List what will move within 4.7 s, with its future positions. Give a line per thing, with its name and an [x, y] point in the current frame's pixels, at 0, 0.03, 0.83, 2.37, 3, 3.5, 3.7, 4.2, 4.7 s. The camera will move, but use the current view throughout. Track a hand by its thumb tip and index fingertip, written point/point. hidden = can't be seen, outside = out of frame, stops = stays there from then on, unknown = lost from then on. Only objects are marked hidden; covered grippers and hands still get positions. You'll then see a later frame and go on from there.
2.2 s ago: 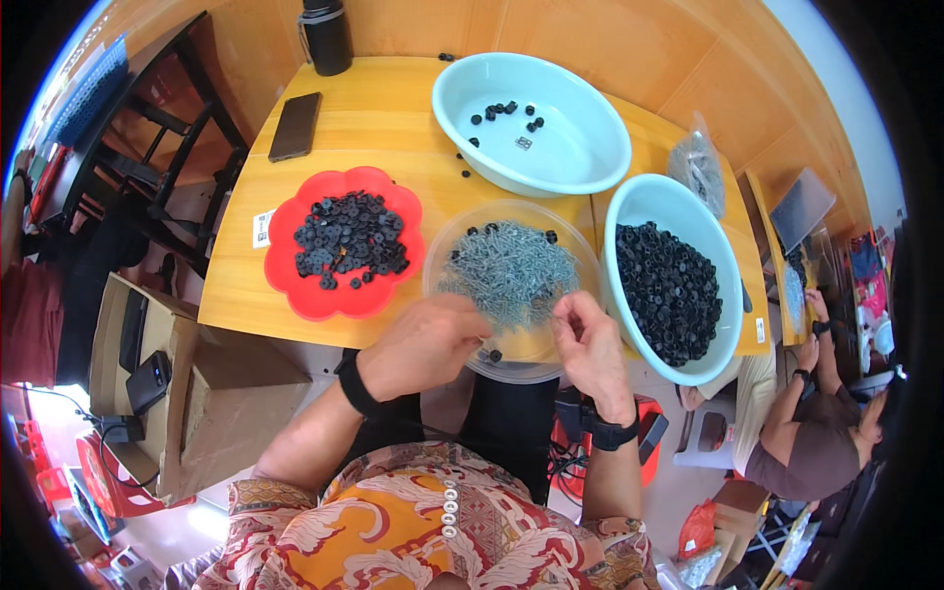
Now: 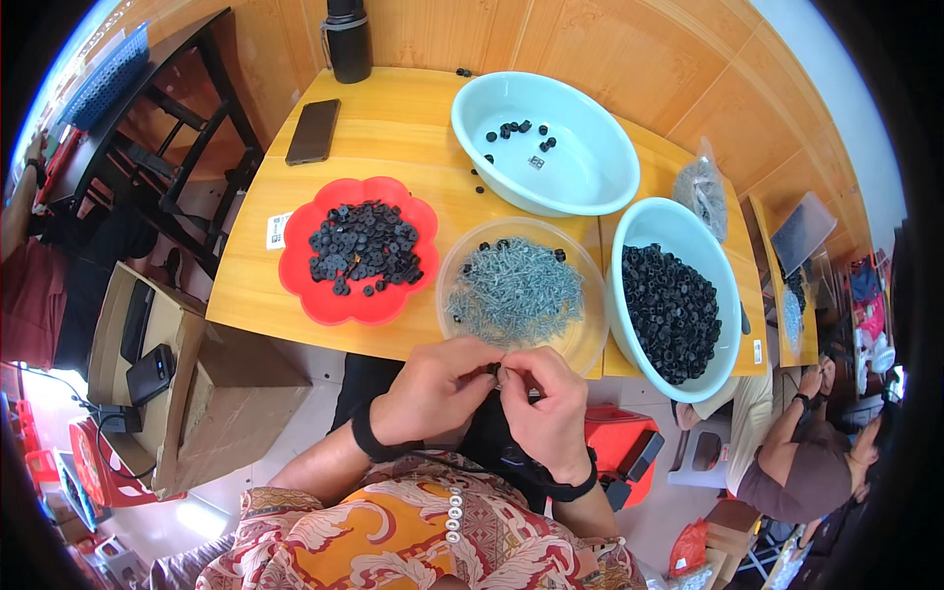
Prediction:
round black plastic cap: hidden hidden hidden [552, 352] [499, 362] [512, 356] [508, 362] stops
left hand: [489, 381]/[502, 357] [489, 381]/[501, 358] [469, 366]/[481, 353] [480, 372]/[495, 360] [467, 361]/[480, 351] [470, 366]/[482, 352] [473, 368]/[481, 353] [484, 380]/[488, 364] [486, 380]/[489, 364]
right hand: [509, 375]/[509, 364] [510, 374]/[510, 363] [499, 377]/[497, 361] [561, 358]/[562, 346] [506, 374]/[509, 347] [514, 368]/[513, 346] [515, 373]/[509, 349] stops

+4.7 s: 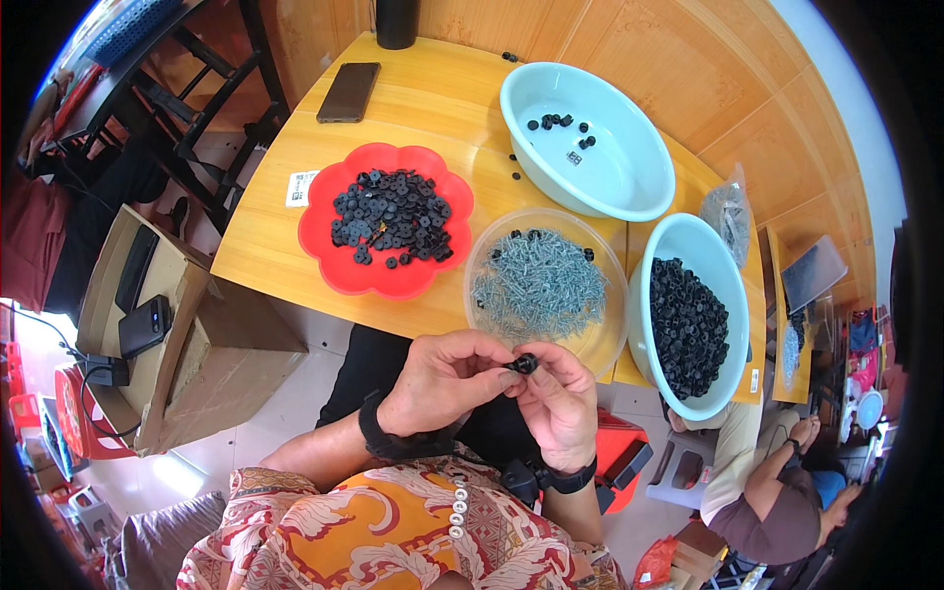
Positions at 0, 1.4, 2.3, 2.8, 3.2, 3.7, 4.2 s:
small black plastic disc: [515, 364] [513, 370] [512, 371] [511, 361] [502, 356] [499, 334] hidden
round black plastic cap: [527, 363] [520, 369] [519, 368] [518, 359] [511, 356] [504, 336] [624, 133]
left hand: [510, 378]/[514, 362] [508, 380]/[505, 372] [509, 377]/[509, 363] [503, 364]/[503, 348] [491, 355]/[496, 342] [459, 335]/[466, 322] [391, 264]/[392, 254]
right hand: [540, 376]/[528, 348] [522, 385]/[521, 358] [519, 383]/[520, 356] [518, 374]/[518, 348] [508, 372]/[516, 342] [510, 347]/[508, 329] [629, 338]/[629, 316]

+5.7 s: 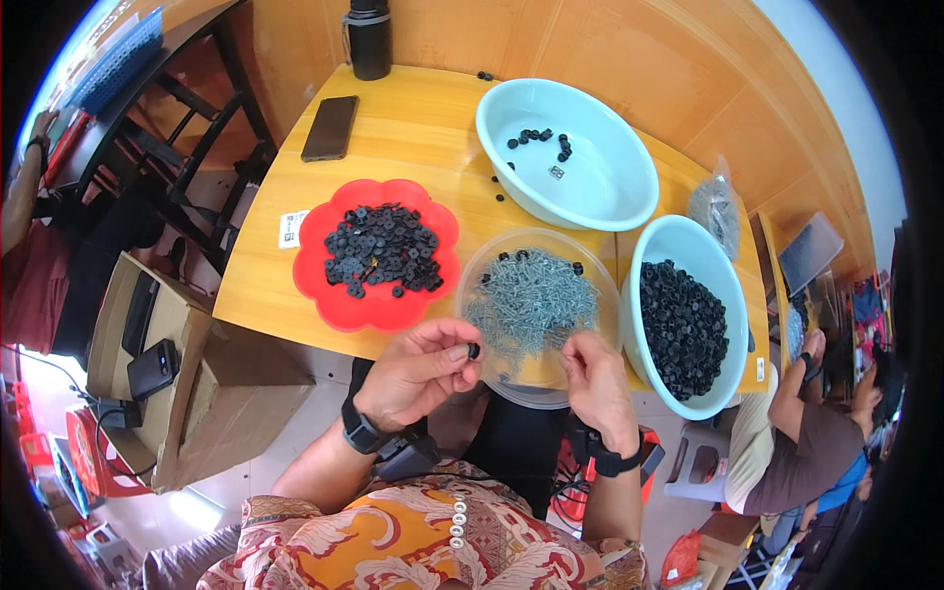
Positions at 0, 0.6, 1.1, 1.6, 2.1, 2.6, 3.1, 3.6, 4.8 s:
small black plastic disc: [474, 351] [492, 371] [494, 374] [487, 365] [476, 360] [474, 360] [474, 363] [498, 377] [498, 374]
small metal spring: hidden [515, 383] [503, 372] [492, 366] [480, 360] [479, 360] [478, 362] [505, 377] [506, 375]
left hand: [459, 351]/[471, 334] [475, 365]/[495, 360] [479, 370]/[496, 360] [469, 357]/[487, 351] [460, 363]/[477, 351] [461, 360]/[476, 353] [458, 364]/[473, 351] [481, 379]/[501, 365] [476, 373]/[496, 360]
right hand: [570, 361]/[570, 355] [523, 380]/[531, 371] [512, 380]/[521, 371] [508, 388]/[511, 367] [687, 369]/[689, 354] [662, 348]/[656, 330] [684, 339]/[684, 329] [517, 392]/[526, 372] [514, 395]/[513, 368]

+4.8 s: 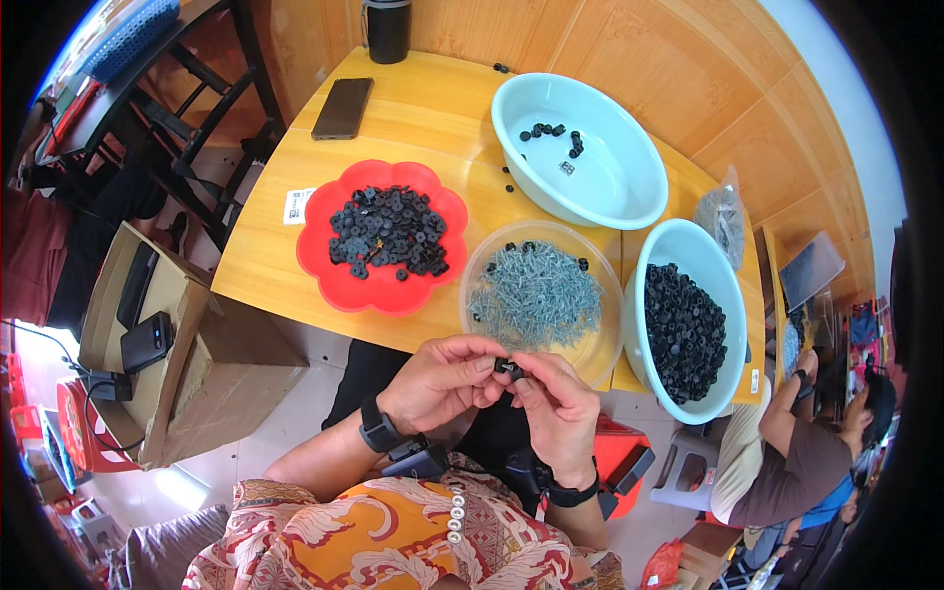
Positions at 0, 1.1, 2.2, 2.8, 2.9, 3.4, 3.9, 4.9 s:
small black plastic disc: [501, 364] [502, 368] [509, 374] [507, 372] [507, 372] [512, 371] [508, 370] [503, 384]
left hand: [479, 362]/[500, 350] [486, 372]/[502, 362] [501, 384]/[509, 369] [497, 382]/[505, 365] [497, 382]/[507, 367] [498, 381]/[509, 364] [494, 375]/[502, 365] [496, 384]/[506, 365]

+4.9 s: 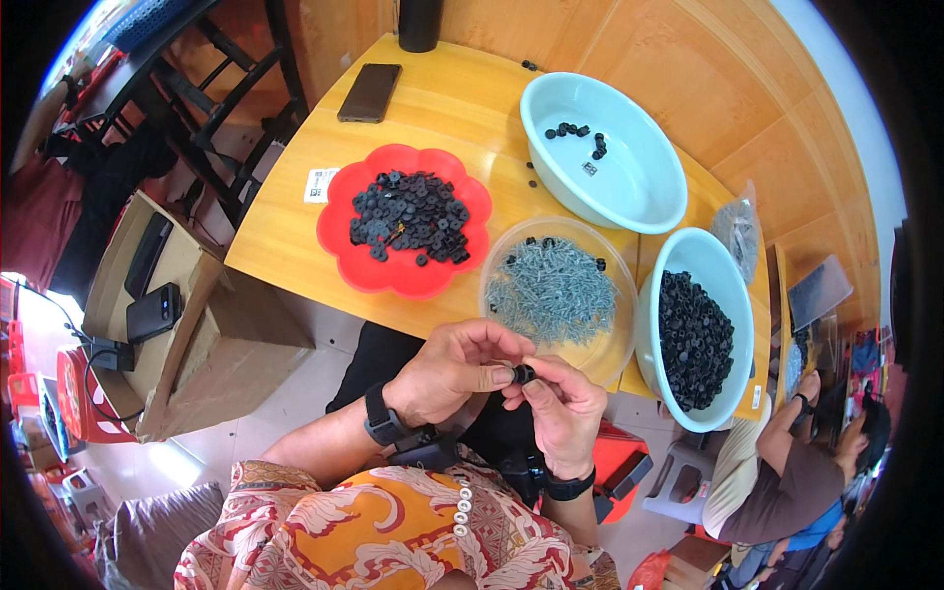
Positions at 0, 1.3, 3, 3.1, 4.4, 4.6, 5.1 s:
small black plastic disc: [518, 375] [518, 379] [518, 353] [518, 352] [518, 351] [519, 351] [529, 348]
round black plastic cap: [525, 373] [525, 377] [525, 352] [526, 351] [524, 353] [525, 354] [535, 349]
left hand: [512, 374]/[523, 357] [508, 384]/[530, 358] [514, 363]/[531, 340] [514, 362]/[530, 339] [505, 349]/[528, 337] [509, 347]/[533, 338] [513, 340]/[529, 334]
right hand: [528, 388]/[528, 362] [527, 391]/[530, 368] [518, 383]/[532, 339] [516, 387]/[530, 339] [521, 376]/[534, 346] [520, 377]/[536, 349] [552, 356]/[530, 345]

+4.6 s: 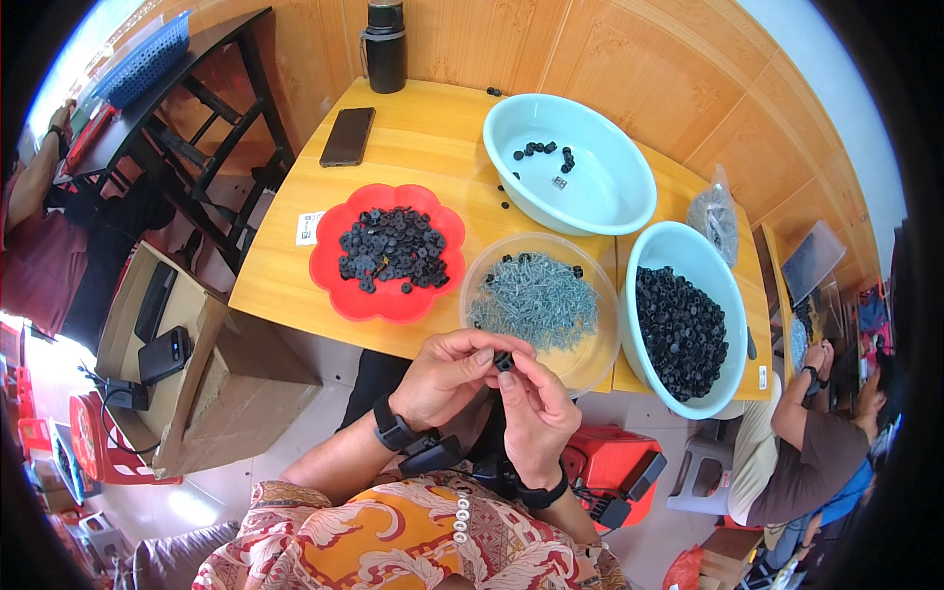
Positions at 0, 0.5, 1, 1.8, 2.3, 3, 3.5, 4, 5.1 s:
small black plastic disc: [499, 360] [509, 357] [507, 364] hidden hidden hidden hidden hidden [508, 336]
round black plastic cap: [504, 361] [514, 356] [512, 363] [511, 381] [515, 389] hidden hidden hidden [512, 335]
left hand: [487, 356]/[510, 346] [492, 350]/[508, 344] [499, 363]/[512, 349] [492, 387]/[517, 367] [500, 402]/[512, 376] [493, 386]/[494, 361] [492, 386]/[496, 360] [494, 385]/[498, 365] [500, 345]/[511, 323]
right hand: [503, 384]/[515, 356] [531, 361]/[510, 353] [529, 368]/[512, 361] [521, 373]/[502, 381] [527, 389]/[506, 398] outside outside outside [535, 361]/[513, 358]

